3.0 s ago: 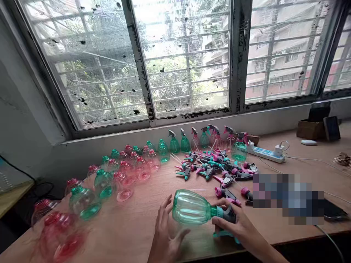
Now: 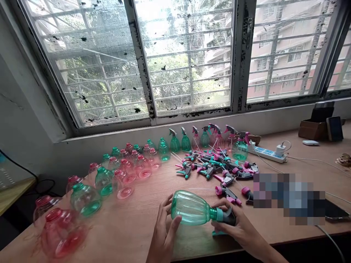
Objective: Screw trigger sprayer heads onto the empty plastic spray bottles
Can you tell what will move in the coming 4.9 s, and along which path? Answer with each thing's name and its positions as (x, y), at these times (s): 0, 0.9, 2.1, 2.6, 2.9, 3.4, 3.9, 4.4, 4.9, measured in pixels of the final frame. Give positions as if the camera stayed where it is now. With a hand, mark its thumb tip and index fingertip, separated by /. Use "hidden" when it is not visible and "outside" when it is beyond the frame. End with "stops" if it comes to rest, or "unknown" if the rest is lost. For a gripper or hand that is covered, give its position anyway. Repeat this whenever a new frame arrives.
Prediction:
left hand: (177, 214)/(179, 200) (181, 220)/(178, 204) (177, 214)/(178, 205) (179, 217)/(179, 204) (184, 221)/(178, 201) (185, 223)/(179, 204) (187, 223)/(181, 204) (185, 219)/(180, 200) (188, 223)/(181, 203)
right hand: (213, 222)/(213, 213) (213, 222)/(213, 211) (213, 221)/(213, 212) (213, 221)/(212, 211) (215, 216)/(214, 209) stops

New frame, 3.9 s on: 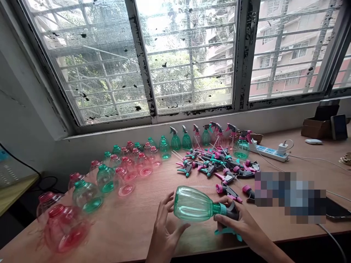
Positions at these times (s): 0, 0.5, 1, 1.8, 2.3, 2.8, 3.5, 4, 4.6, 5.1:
green plastic spray bottle: (194, 204) (194, 203) (195, 205) (193, 204) (192, 204) (193, 203) (194, 206) (192, 210) (193, 211) (185, 229)
teal and grey trigger sprayer head: (231, 215) (232, 214) (232, 214) (230, 215) (229, 216) (229, 217) (230, 222) (231, 225) (234, 226) (228, 229)
left hand: (188, 220)/(181, 201) (185, 217)/(181, 198) (188, 221)/(182, 200) (182, 213)/(181, 200) (182, 215)/(180, 200) (181, 214)/(178, 197) (189, 222)/(180, 199) (189, 228)/(177, 201) (189, 243)/(176, 204) (186, 247)/(175, 210)
right hand: (215, 215)/(215, 208) (215, 212)/(217, 212) (215, 212)/(217, 212) (213, 217)/(213, 209) (213, 216)/(213, 210) (212, 216)/(213, 214) (215, 209)/(217, 229) (215, 218)/(215, 230) (216, 229)/(217, 228) (215, 237)/(214, 233)

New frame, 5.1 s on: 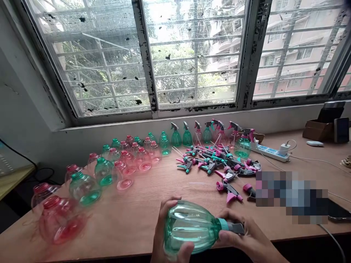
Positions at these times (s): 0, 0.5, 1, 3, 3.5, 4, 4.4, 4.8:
green plastic spray bottle: (191, 228) (198, 216) (187, 137) (179, 142) stops
teal and grey trigger sprayer head: (235, 229) (243, 231) (193, 124) (182, 131) stops
pink plastic spray bottle: (61, 220) (61, 220) (61, 220) (91, 224) (153, 211) (171, 195) (162, 197) (181, 208)
pink and grey trigger sprayer head: (230, 190) (230, 190) (230, 190) (230, 190) (230, 190) (225, 204) (236, 203) (235, 213)
left hand: (188, 245)/(176, 206) (196, 232)/(191, 199) (187, 137)/(183, 132) (102, 230)/(84, 215) (156, 226)/(143, 202) (157, 201)/(159, 191) (149, 197)/(155, 192) (163, 207)/(167, 201)
right hand: (218, 235)/(215, 230) (220, 236)/(224, 211) (239, 192)/(224, 183) (223, 205)/(218, 206) (220, 206)/(216, 194) (219, 208)/(215, 194) (229, 203)/(226, 195) (228, 213)/(225, 196)

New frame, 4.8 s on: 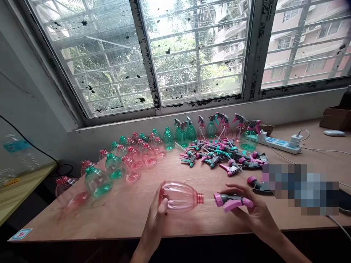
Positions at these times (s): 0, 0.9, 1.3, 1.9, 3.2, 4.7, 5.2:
pink plastic spray bottle: (180, 196) (194, 195) (197, 195) (196, 192) (193, 195) (195, 195) (197, 195)
pink and grey trigger sprayer head: (233, 202) (234, 203) (236, 196) (234, 199) (233, 211) (232, 206) (235, 208)
left hand: (165, 196)/(170, 191) (196, 208)/(183, 180) (199, 210)/(190, 183) (192, 204)/(185, 181) (187, 202)/(182, 191) (185, 198)/(185, 186) (181, 200)/(179, 187)
right hand: (228, 203)/(226, 187) (218, 202)/(217, 195) (220, 196)/(220, 204) (218, 200)/(219, 204) (218, 211)/(219, 204) (216, 207)/(218, 200) (219, 208)/(219, 202)

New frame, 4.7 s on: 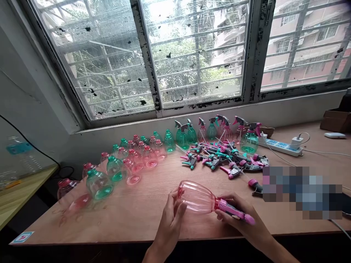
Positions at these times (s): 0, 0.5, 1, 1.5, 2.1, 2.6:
pink plastic spray bottle: (197, 198) (198, 199) (202, 203) (203, 207) stops
pink and grey trigger sprayer head: (233, 210) (237, 212) (245, 203) (243, 195) (244, 198) (242, 194)
left hand: (186, 201)/(186, 189) (183, 204)/(180, 190) (182, 218)/(173, 181) (198, 231)/(182, 185) (197, 228)/(184, 187) (197, 226)/(183, 187)
right hand: (217, 210)/(219, 203) (220, 212)/(220, 205) (224, 204)/(228, 212) (227, 198)/(226, 203) (226, 199)/(226, 210) (226, 198)/(227, 207)

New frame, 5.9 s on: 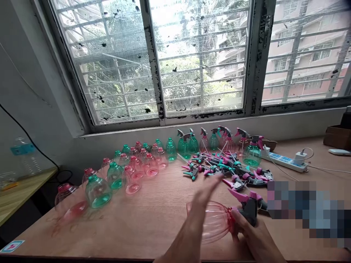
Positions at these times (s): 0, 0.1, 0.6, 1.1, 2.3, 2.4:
pink plastic spray bottle: (210, 221) (209, 217) (210, 214) (206, 212) (206, 213) (203, 215)
pink and grey trigger sprayer head: (248, 208) (250, 207) (249, 204) (248, 210) (251, 213) (247, 216)
right hand: (231, 209)/(233, 226) (231, 208)/(233, 221) (232, 203)/(237, 222) (230, 210)/(229, 218) (229, 211)/(228, 222) (227, 213)/(225, 217)

